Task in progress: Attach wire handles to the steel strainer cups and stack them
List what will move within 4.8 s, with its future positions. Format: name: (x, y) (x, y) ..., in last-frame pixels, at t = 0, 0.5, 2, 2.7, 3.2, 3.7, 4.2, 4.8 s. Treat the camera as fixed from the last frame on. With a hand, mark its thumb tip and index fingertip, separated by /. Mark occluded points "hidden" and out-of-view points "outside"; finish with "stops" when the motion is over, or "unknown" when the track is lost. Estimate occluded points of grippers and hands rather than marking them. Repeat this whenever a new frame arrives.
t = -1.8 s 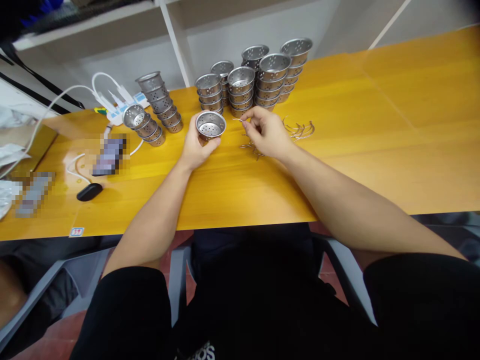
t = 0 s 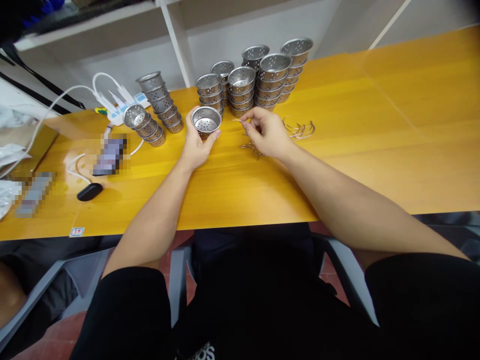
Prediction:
perforated steel strainer cup: (205, 121) (207, 129) (226, 139) (223, 140) (223, 140) (224, 141) (222, 136) (222, 136)
curved wire handle: (239, 120) (238, 119) (236, 129) (229, 140) (227, 142) (227, 143) (228, 132) (229, 131)
left hand: (217, 138)/(201, 109) (225, 141)/(207, 116) (238, 159)/(225, 127) (234, 154)/(227, 134) (238, 155)/(228, 134) (237, 157)/(228, 133) (234, 153)/(222, 124) (233, 152)/(222, 123)
right hand: (236, 125)/(239, 126) (234, 125)/(239, 124) (228, 133)/(237, 134) (230, 145)/(234, 139) (231, 146)/(235, 141) (229, 149)/(233, 144) (232, 137)/(229, 125) (231, 139)/(229, 133)

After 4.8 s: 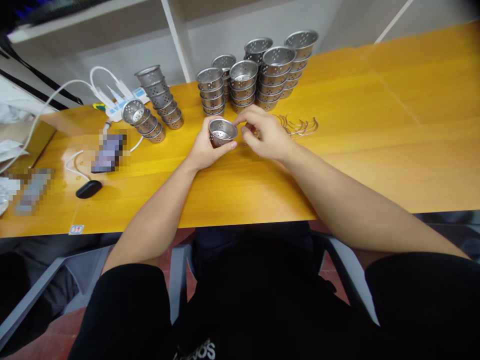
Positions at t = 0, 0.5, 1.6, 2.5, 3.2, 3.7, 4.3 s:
perforated steel strainer cup: (135, 113) (135, 113) (135, 113) (135, 113) (173, 104) (208, 121) (211, 123)
left hand: (234, 149)/(222, 119) (232, 153)/(223, 119) (219, 148)/(211, 122) (180, 126)/(174, 111) (193, 119)/(150, 79) (225, 136)/(205, 103) (224, 143)/(207, 106)
right hand: (231, 135)/(229, 129) (236, 145)/(219, 140) (241, 128)/(238, 123) (242, 126)/(239, 124) (250, 125)/(255, 118) (251, 140)/(253, 138) (255, 135)/(253, 134)

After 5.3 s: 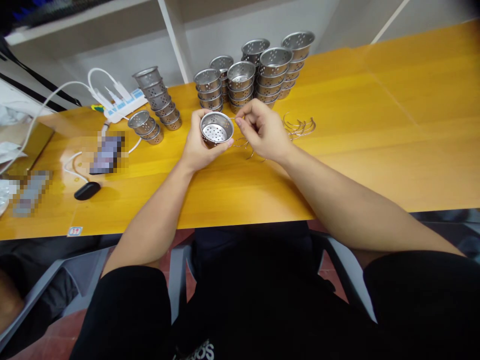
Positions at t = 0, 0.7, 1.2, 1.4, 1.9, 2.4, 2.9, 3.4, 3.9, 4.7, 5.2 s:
perforated steel strainer cup: (216, 130) (229, 138) (219, 135) (220, 135) (220, 133) (217, 121) (215, 122) (220, 123) (211, 127) (208, 126) (212, 126)
curved wire handle: (233, 119) (235, 127) (228, 137) (224, 140) (224, 137) hidden hidden hidden hidden hidden hidden
left hand: (228, 152)/(211, 114) (242, 162)/(227, 123) (229, 150)/(225, 126) (236, 153)/(225, 123) (235, 151)/(224, 122) (231, 136)/(215, 109) (232, 135)/(215, 108) (232, 140)/(218, 110) (222, 138)/(206, 116) (212, 133)/(194, 106) unknown
right hand: (232, 122)/(235, 124) (223, 127)/(234, 126) (228, 143)/(232, 137) (228, 145)/(233, 135) (227, 147)/(233, 135) (220, 139)/(220, 121) (227, 138)/(220, 123) (226, 145)/(217, 127) (231, 139)/(223, 119) (228, 138)/(225, 126) (237, 135)/(234, 125)

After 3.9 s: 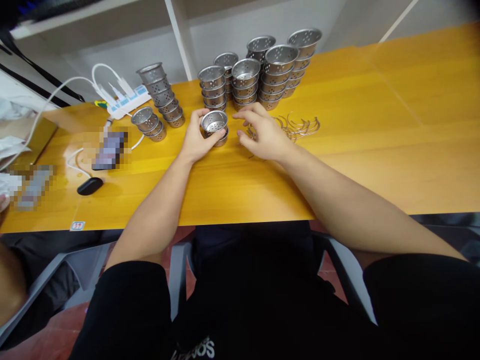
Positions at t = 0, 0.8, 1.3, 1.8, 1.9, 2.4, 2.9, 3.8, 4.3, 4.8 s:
perforated steel strainer cup: (143, 118) (143, 118) (139, 113) (136, 110) (136, 104) (200, 109) (198, 111) (200, 111) (204, 112) (210, 116)
curved wire handle: hidden hidden hidden hidden hidden hidden (256, 133) (257, 123) (255, 114) (249, 113)
left hand: (224, 136)/(209, 113) (215, 131)/(197, 103) unknown
right hand: (234, 137)/(226, 117) (231, 136)/(228, 124) (240, 133)/(236, 123) (241, 132)/(239, 122) (246, 131)/(244, 121) (248, 150)/(260, 131) (263, 135)/(258, 136) (258, 128)/(259, 129) (251, 120)/(255, 118) (241, 118)/(244, 115)

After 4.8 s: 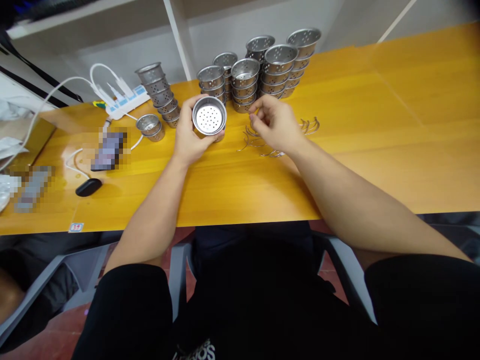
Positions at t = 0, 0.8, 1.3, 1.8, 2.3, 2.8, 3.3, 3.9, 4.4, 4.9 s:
perforated steel strainer cup: (209, 116) (216, 127) (226, 133) (230, 134) (225, 136) (227, 134) (225, 134) (223, 128) (221, 127) (191, 104)
curved wire handle: (248, 113) (243, 110) (237, 121) (238, 126) (232, 133) (229, 136) (227, 135) hidden hidden hidden
left hand: (222, 141)/(202, 99) (226, 146)/(216, 112) (240, 156)/(226, 116) (246, 157)/(230, 120) (238, 151)/(230, 125) (242, 150)/(232, 126) (241, 151)/(230, 122) (239, 146)/(222, 111) (238, 149)/(219, 110) (205, 119)/(183, 94)
right hand: (240, 118)/(244, 115) (235, 115)/(239, 114) (230, 127)/(232, 128) (230, 129)/(232, 122) (233, 133)/(240, 131) (231, 137)/(242, 133) (231, 138)/(234, 130) (233, 139)/(224, 136) (233, 140)/(221, 131) (235, 128)/(228, 114)

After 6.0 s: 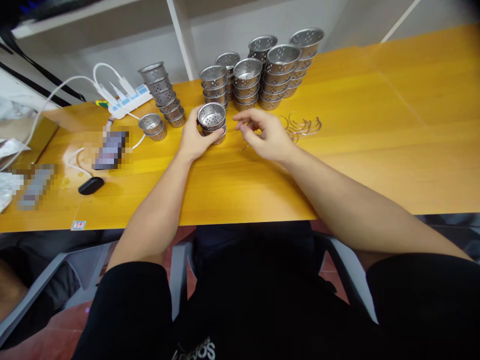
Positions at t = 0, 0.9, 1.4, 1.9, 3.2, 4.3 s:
perforated steel strainer cup: (151, 125) (151, 125) (151, 125) (150, 118) (200, 106) (243, 140)
curved wire handle: hidden hidden hidden hidden (254, 130) (253, 120)
left hand: (226, 134)/(210, 108) (222, 136)/(203, 105) (158, 107)/(131, 104) (173, 122)/(175, 115) (214, 121)/(193, 94) (250, 155)/(242, 127)
right hand: (233, 130)/(229, 121) (235, 130)/(229, 124) (241, 128)/(237, 123) (242, 130)/(239, 125) (251, 128)/(255, 132) (244, 114)/(251, 121)

